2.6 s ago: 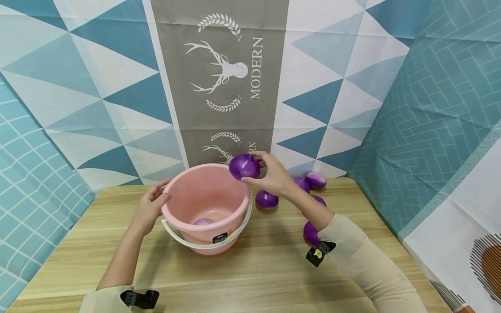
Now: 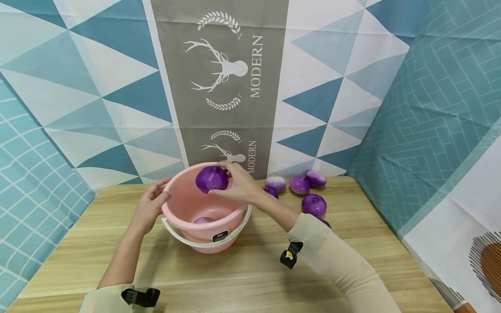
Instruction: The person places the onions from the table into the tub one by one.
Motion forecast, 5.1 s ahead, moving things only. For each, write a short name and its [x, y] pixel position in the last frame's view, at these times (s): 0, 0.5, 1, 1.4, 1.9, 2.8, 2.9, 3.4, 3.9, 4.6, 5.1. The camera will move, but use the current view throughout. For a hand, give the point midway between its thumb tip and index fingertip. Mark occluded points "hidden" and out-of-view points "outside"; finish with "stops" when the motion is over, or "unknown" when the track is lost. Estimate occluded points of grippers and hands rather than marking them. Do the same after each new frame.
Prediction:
purple onion: [211, 180] [207, 181] [203, 181] [203, 181] [203, 185] [207, 200] [218, 207] stops
right hand: [208, 180] [202, 181] [197, 182] [196, 181] [195, 184] [195, 185] [196, 184] [205, 177] [229, 172] [263, 181] [277, 190]

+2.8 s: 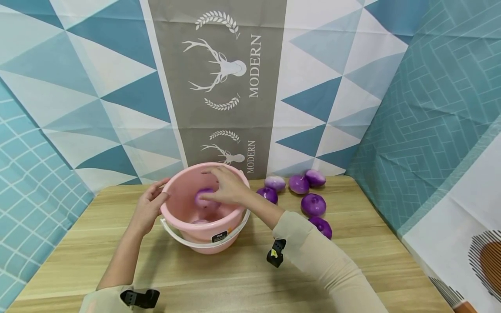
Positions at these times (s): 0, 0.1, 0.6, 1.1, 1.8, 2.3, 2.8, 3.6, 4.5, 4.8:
purple onion: [206, 200] [217, 207] stops
right hand: [194, 186] [195, 185] [204, 178] [228, 173] [262, 181] [276, 190] [288, 199] [302, 217] [307, 230] [306, 230]

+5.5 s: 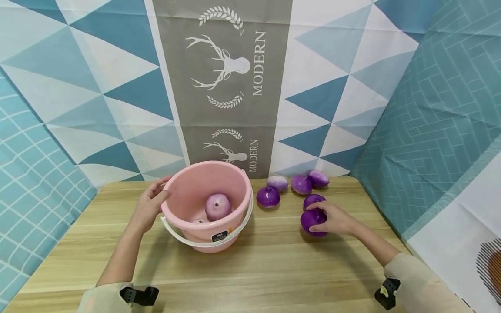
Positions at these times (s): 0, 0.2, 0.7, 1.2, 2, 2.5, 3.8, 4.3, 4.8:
purple onion: [315, 222] [313, 219] [308, 213] [303, 206] [297, 196] [290, 191] [271, 177] [259, 176] [247, 177]
right hand: [305, 221] [304, 219] [298, 213] [294, 205] [287, 196] [281, 189] [259, 176] [248, 175] [235, 176]

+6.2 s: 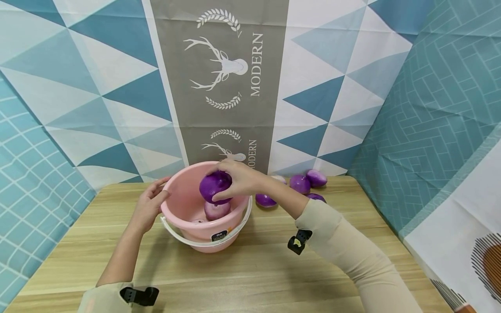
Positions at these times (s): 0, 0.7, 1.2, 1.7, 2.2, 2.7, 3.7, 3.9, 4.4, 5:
purple onion: [216, 188] [207, 196] [202, 201] [198, 201] [195, 198] [193, 201] [197, 208] stops
right hand: [204, 189] [195, 198] [190, 203] [186, 202] [182, 199] [182, 191] [197, 180] [200, 179] [208, 172] [219, 169]

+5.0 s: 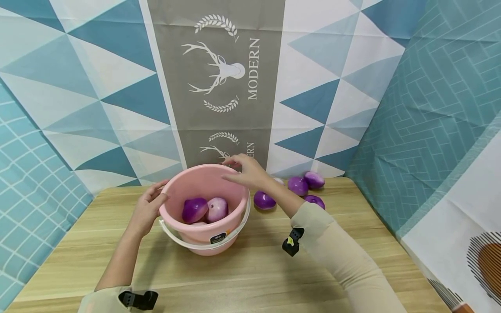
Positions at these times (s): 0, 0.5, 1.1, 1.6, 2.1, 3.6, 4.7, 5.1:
right hand: [217, 171] [225, 169] [238, 169] [248, 169] [256, 171] [283, 177] [305, 183] [314, 189]

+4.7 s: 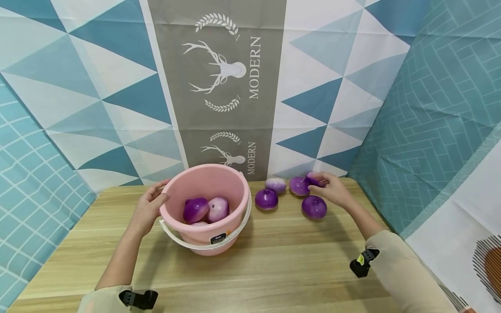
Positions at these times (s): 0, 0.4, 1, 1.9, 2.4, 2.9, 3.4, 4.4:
purple onion: [314, 207] [314, 207] [314, 207] [313, 206] [313, 207] [313, 206] [316, 203] [318, 194]
right hand: [307, 183] [316, 189] [319, 198] [316, 203] [314, 204] [314, 204] [318, 200] [320, 193]

